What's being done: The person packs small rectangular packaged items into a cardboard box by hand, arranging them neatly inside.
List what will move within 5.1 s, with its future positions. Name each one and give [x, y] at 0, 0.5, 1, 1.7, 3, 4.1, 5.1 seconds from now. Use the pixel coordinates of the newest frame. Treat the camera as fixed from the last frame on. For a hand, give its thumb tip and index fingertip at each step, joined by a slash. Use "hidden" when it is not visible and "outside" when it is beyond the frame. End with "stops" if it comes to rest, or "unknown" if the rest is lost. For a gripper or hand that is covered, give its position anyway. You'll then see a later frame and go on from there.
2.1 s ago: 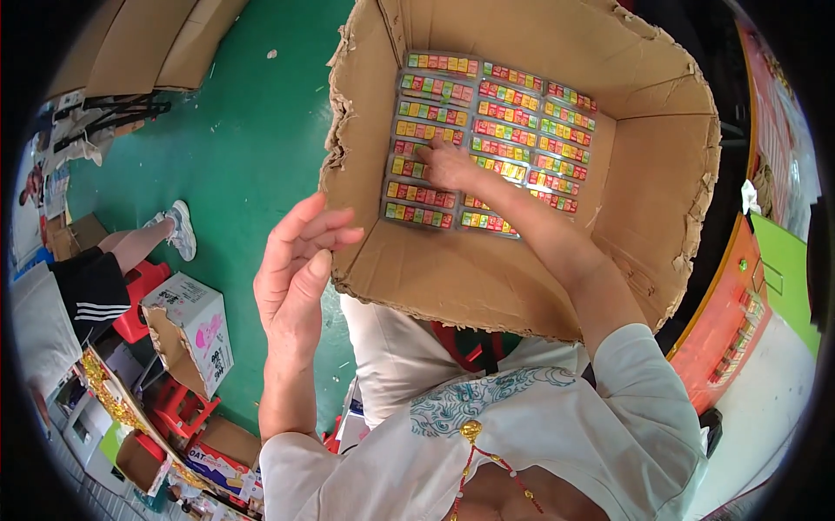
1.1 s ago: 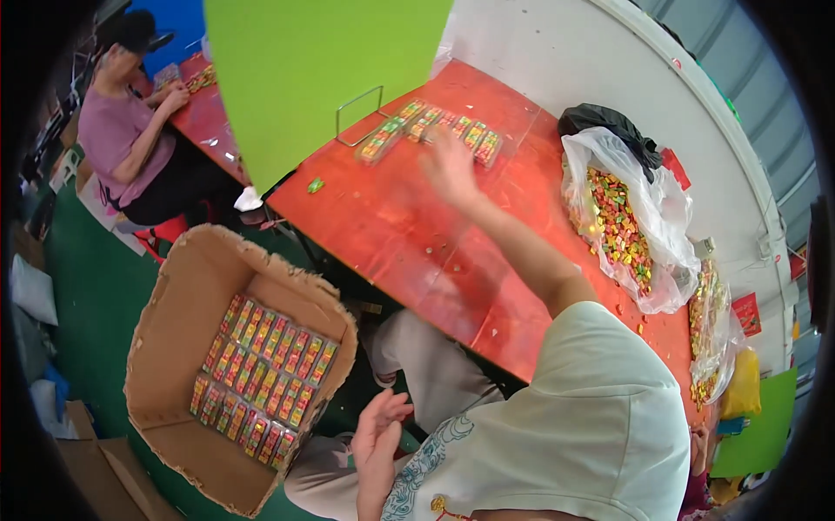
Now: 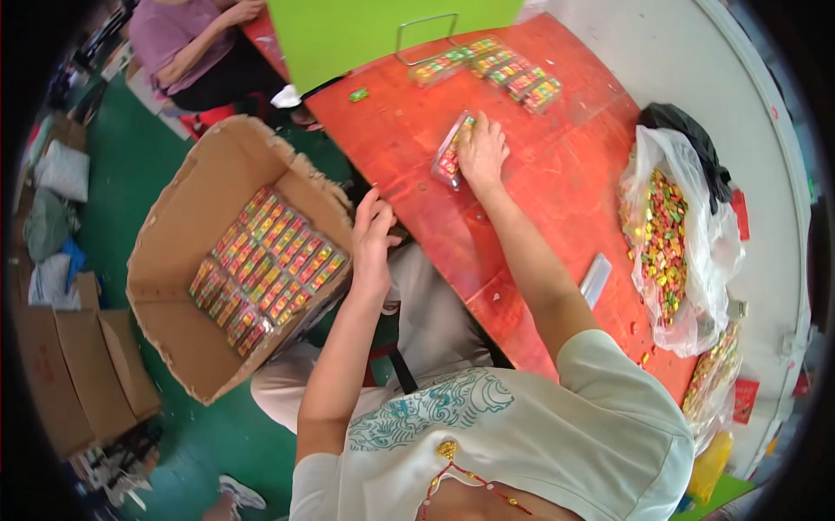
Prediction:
clear pack of colorful blocks: [454, 148] [317, 227] [208, 279] [232, 316] stops
left hand: [382, 206]/[379, 192] [334, 231]/[333, 215] [231, 278]/[223, 276] [181, 382]/[175, 367] [179, 388]/[175, 373] [297, 407]/[283, 402] [296, 407]/[279, 401]
right hand: [465, 128]/[482, 113] [321, 192]/[321, 159] [219, 270]/[211, 264] [240, 305]/[230, 304] [236, 287]/[228, 284] [238, 290]/[235, 291] [230, 295]/[222, 292]

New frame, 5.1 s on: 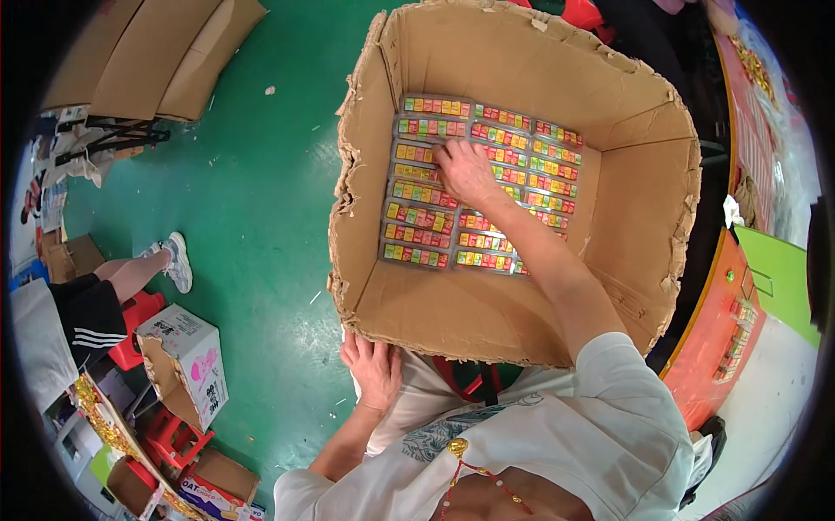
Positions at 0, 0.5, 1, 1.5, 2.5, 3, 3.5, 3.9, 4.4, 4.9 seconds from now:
clear pack of colorful blocks: hidden hidden hidden [719, 363] [693, 341] [644, 330] [541, 212] [443, 178] [422, 174] [424, 176]
left hand: [394, 353]/[383, 331] [406, 347]/[398, 325] [443, 374]/[455, 360] [614, 443]/[631, 437] [671, 362]/[670, 334] [638, 344]/[643, 316] [558, 257]/[534, 213] [462, 379]/[473, 349] [437, 403]/[447, 382] [436, 397]/[445, 377]
right hand: [445, 166]/[441, 150] [478, 176]/[473, 151] [726, 358]/[727, 352] [732, 378]/[732, 378] [711, 345]/[716, 343] [670, 306]/[688, 286] [539, 212]/[530, 179] [443, 179]/[437, 156] [427, 172]/[416, 155] [430, 178]/[418, 159]

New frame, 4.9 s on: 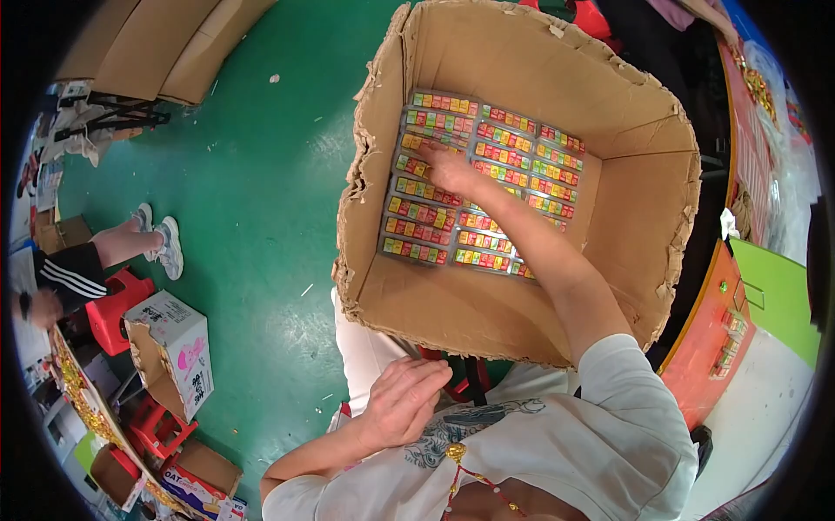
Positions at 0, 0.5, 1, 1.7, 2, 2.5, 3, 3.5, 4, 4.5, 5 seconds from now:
clear pack of colorful blocks: [720, 368] [720, 368] [720, 368] [720, 368] [720, 368] [708, 345] [688, 343] [651, 334] [565, 194] [434, 146] [427, 147]
left hand: [435, 390]/[446, 369] [432, 389]/[444, 367] [428, 394]/[438, 371] [471, 429]/[492, 418] [567, 441]/[589, 431] [648, 418]/[659, 406] [673, 347]/[675, 317] [656, 356]/[662, 331] [595, 252]/[571, 201] [483, 303]/[499, 252] [472, 344]/[497, 294]
right hand: [432, 172]/[421, 152] [435, 170]/[424, 147] [424, 176]/[423, 149] [589, 252]/[603, 217] [727, 350]/[742, 350] [723, 356]/[724, 359] [706, 353]/[713, 351] [681, 324]/[699, 307] [574, 207]/[567, 179] [436, 144]/[433, 127] [436, 151]/[428, 137]

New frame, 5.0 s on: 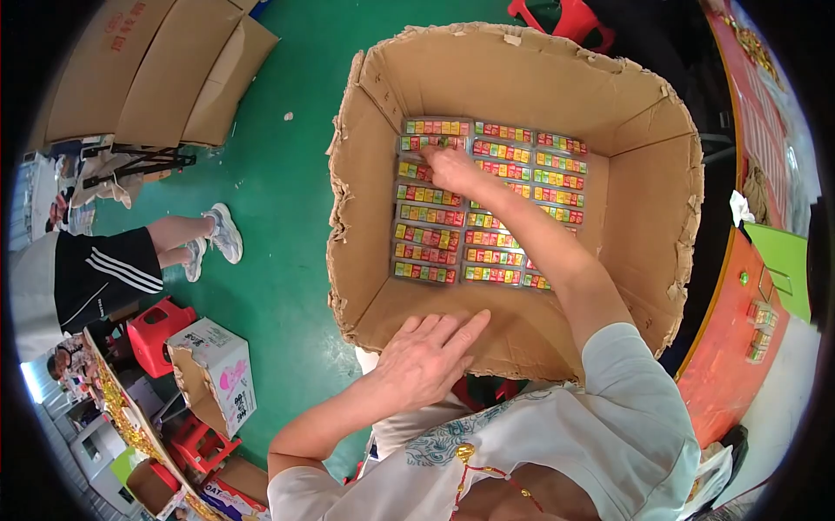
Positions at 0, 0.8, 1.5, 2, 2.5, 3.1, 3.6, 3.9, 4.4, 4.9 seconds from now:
clear pack of colorful blocks: [758, 352] [754, 338] [750, 328] [738, 339] [689, 353] [594, 272] [511, 275] [494, 280] stops
left hand: [464, 360]/[483, 313] outside/[230, 414] unknown
right hand: [437, 174]/[429, 161] [558, 225]/[553, 195] [763, 340]/[767, 350] [748, 340]/[755, 343] [703, 336]/[727, 318] [594, 254]/[582, 224] [501, 274]/[490, 250] [484, 279]/[472, 259] [483, 278]/[469, 261] [483, 268]/[480, 246]

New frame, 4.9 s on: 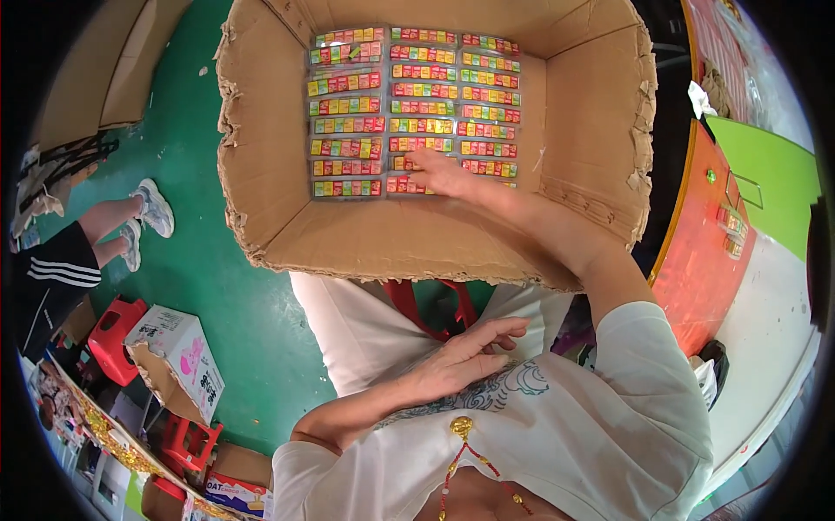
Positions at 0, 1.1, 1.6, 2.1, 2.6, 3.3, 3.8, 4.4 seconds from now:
clear pack of colorful blocks: [732, 243] [732, 243] [732, 243] [712, 216] [693, 223] [629, 250] [616, 195] [462, 104]
left hand: [497, 361]/[520, 324] [485, 375]/[510, 341] [580, 389]/[597, 356] [643, 342]/[645, 310] [674, 258]/[671, 223] [645, 265]/[644, 241] [636, 224]/[623, 186] [461, 133]/[445, 104]
right hand: [413, 179]/[407, 158] [435, 173]/[419, 148] [720, 228]/[737, 227] [733, 230]/[734, 239] [714, 232]/[722, 231] [657, 240]/[685, 220] [640, 214]/[636, 181] [464, 105]/[453, 97]

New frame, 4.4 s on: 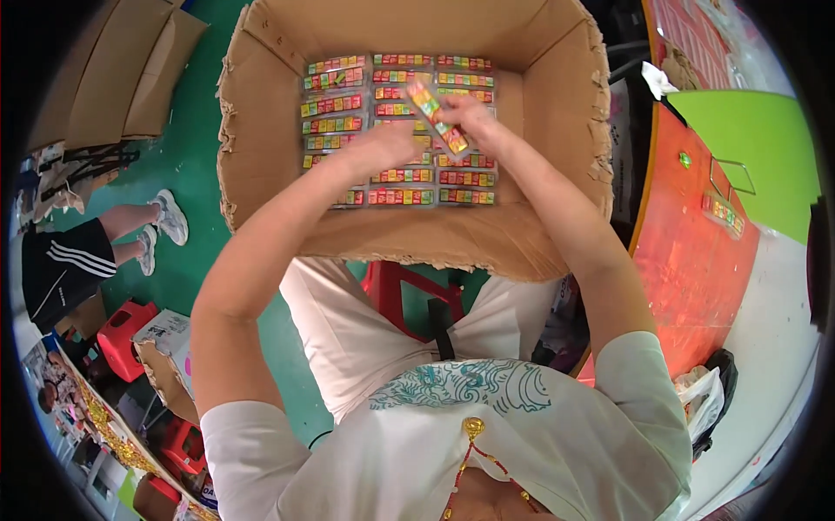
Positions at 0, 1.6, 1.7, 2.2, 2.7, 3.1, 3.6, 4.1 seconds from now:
clear pack of colorful blocks: [438, 119] [413, 172] hidden hidden hidden hidden hidden hidden
clear pack of colorful blocks: [719, 211] [719, 211] [719, 211] [719, 211] [714, 206] [702, 213] [629, 204] [491, 112]
left hand: [427, 141]/[418, 118] [400, 174]/[400, 174] [393, 174]/[391, 175] [572, 139]/[586, 123] [709, 201]/[704, 187] [689, 222]/[694, 201] [650, 200]/[648, 178] [487, 93]/[479, 78]
right hand: [436, 118]/[428, 112] [420, 157]/[413, 150] [424, 144]/[412, 128] [724, 225]/[732, 224] [719, 218]/[711, 222] [706, 210]/[702, 213] [642, 210]/[650, 194] [496, 102]/[487, 93]

